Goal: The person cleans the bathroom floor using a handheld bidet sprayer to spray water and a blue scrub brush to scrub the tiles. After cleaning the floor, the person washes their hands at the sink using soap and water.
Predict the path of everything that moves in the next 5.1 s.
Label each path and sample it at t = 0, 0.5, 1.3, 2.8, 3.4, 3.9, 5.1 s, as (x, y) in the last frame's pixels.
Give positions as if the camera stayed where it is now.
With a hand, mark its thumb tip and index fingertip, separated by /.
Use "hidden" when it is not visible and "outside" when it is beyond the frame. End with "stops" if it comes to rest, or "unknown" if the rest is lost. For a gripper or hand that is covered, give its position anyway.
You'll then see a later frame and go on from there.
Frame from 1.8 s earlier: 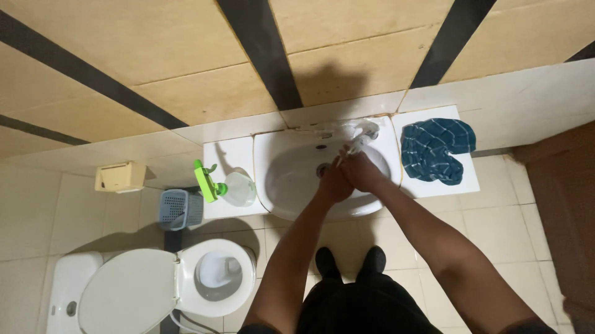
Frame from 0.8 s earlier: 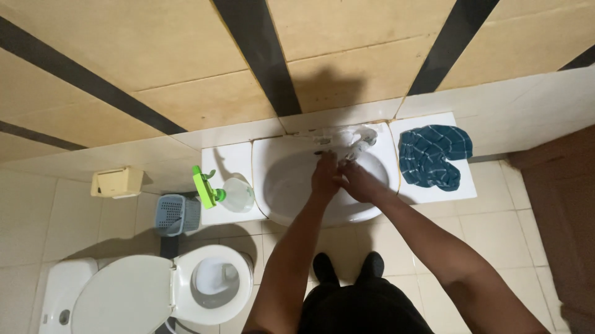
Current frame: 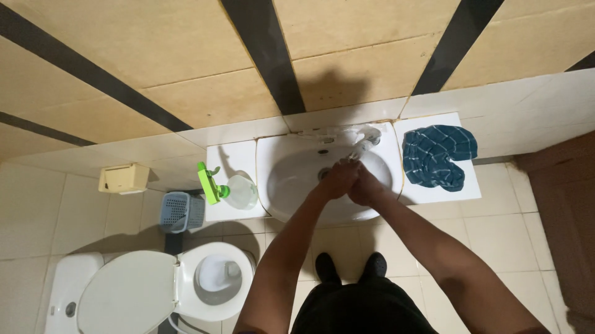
chrome faucet lever: (371, 137) (371, 137) (371, 137) (371, 137) (371, 137) (367, 138) (365, 148)
left hand: (354, 178)/(361, 162) (356, 174)/(359, 162) (359, 173)/(359, 163) (353, 184)/(353, 165) (350, 182)/(348, 159) (355, 182)/(353, 162) (344, 197)/(337, 178)
right hand: (348, 186)/(339, 167) (351, 185)/(344, 167) (347, 186)/(340, 164) (346, 188)/(330, 170) (350, 187)/(334, 171) (349, 163)/(356, 136) (347, 201)/(342, 180)

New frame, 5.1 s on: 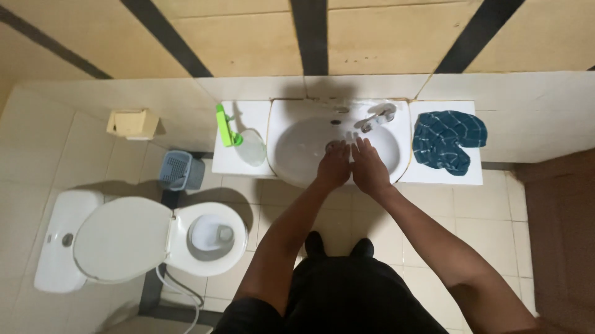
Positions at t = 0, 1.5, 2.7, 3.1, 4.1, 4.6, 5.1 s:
left hand: (351, 165)/(347, 146) (211, 272)/(192, 260) (127, 256)/(108, 256) (93, 256)/(77, 254) (80, 241)/(52, 243) (83, 240)/(66, 238) (104, 247)/(89, 244)
right hand: (354, 167)/(353, 145) (208, 268)/(195, 256) (125, 254)/(110, 250) (87, 256)/(73, 250) (68, 239)/(54, 238) (75, 236)/(65, 235) (102, 239)/(90, 239)

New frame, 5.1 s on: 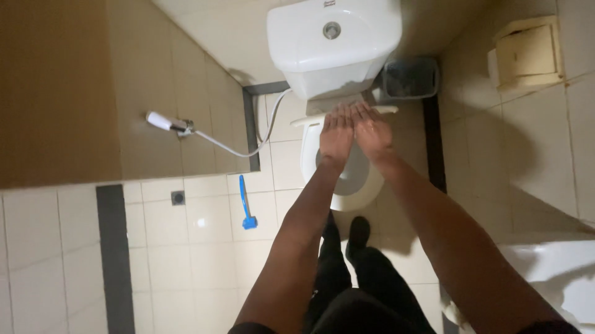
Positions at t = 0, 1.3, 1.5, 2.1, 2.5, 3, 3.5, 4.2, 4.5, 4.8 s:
white toilet lid: (343, 115) (341, 173) (341, 176) stops
left hand: (346, 129)/(346, 107) (341, 215)/(341, 204) (340, 219)/(342, 207) (340, 220)/(341, 209) (356, 250)/(355, 234) (382, 291)/(391, 268) (491, 331)/(546, 310) outside outside outside
right hand: (358, 125)/(355, 108) (349, 214)/(345, 204) (350, 217)/(346, 207) (350, 219)/(344, 209) (359, 245)/(358, 229) (391, 289)/(396, 267) (505, 324)/(548, 298) outside outside outside

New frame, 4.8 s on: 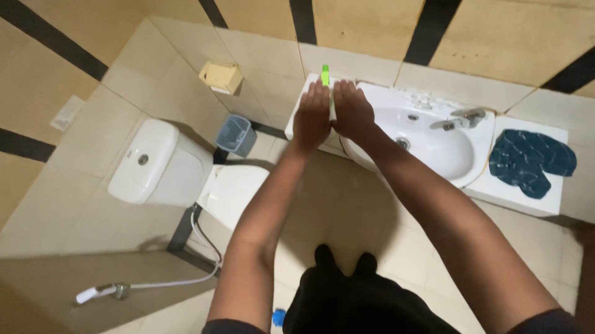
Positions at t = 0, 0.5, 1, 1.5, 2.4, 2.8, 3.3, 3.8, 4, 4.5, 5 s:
spray bottle with green head: (329, 100) (330, 106) (328, 104) (324, 120) (256, 210) (264, 220) (268, 213) (268, 209) (269, 212) (269, 210) (272, 204)
left hand: (327, 114)/(325, 88) (331, 105)/(331, 87) (330, 95)/(328, 78) (322, 101)/(319, 84) (244, 200)/(234, 186) (249, 215)/(238, 205) (250, 211)/(240, 200) (252, 209)/(239, 198) (251, 209)/(242, 196) (254, 207)/(245, 195) (249, 205)/(240, 195)
right hand: (332, 122)/(336, 85) (333, 105)/(332, 81) (324, 92)/(321, 75) (321, 105)/(317, 85) (251, 194)/(238, 185) (251, 217)/(237, 211) (254, 212)/(245, 208) (251, 211)/(244, 207) (252, 210)/(244, 205) (255, 209)/(248, 207) (249, 209)/(245, 207)

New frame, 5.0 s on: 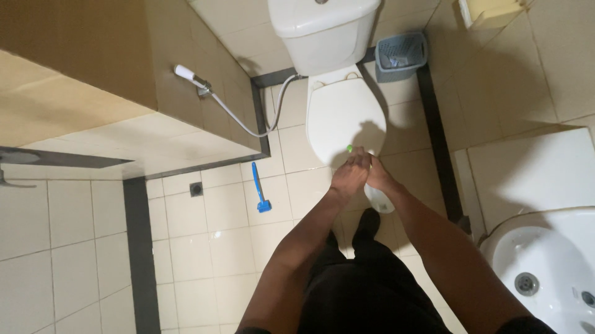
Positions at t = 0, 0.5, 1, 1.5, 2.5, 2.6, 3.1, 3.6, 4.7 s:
spray bottle with green head: (374, 192) (369, 195) (367, 201) (364, 202) (365, 197) (362, 200) (363, 212) (368, 219) (380, 217)
left hand: (357, 167)/(362, 151) (355, 168)/(361, 152) (352, 173)/(361, 155) (355, 175)/(361, 157) (367, 194)/(361, 163) (367, 196)/(361, 165) (361, 197)/(359, 173) (366, 202)/(361, 178) (381, 199)/(379, 173)
right hand: (352, 167)/(350, 158) (353, 162)/(359, 157) (355, 163)/(360, 160) (352, 169)/(355, 160) (356, 178)/(363, 166) (355, 180)/(362, 167) (353, 189)/(361, 175) (354, 194)/(362, 178) (372, 189)/(379, 175)

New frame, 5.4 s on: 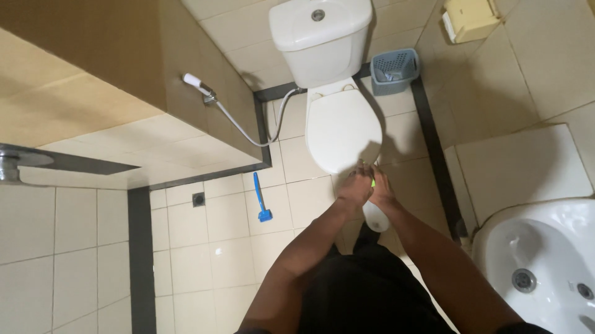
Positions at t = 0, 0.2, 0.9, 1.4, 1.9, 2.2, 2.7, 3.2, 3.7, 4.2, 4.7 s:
spray bottle with green head: (374, 207) (369, 207) (358, 207) (368, 206) (389, 208) (398, 209) (398, 205) (392, 200) stops
left hand: (369, 187)/(364, 165) (362, 188)/(357, 165) (349, 191)/(342, 167) (361, 188)/(356, 164) (386, 186)/(381, 166) (394, 186)/(391, 163) (396, 186)/(390, 165) (391, 183)/(389, 160) (388, 182)/(387, 160) (392, 182)/(395, 158) (391, 179)/(393, 160)
right hand: (357, 182)/(367, 164) (351, 184)/(360, 163) (338, 185)/(342, 168) (349, 181)/(355, 164) (372, 177)/(378, 163) (397, 166)/(387, 163) (381, 177)/(385, 166) (380, 172)/(383, 167) (376, 173)/(382, 166) (382, 172)/(388, 163) (378, 172)/(386, 159)

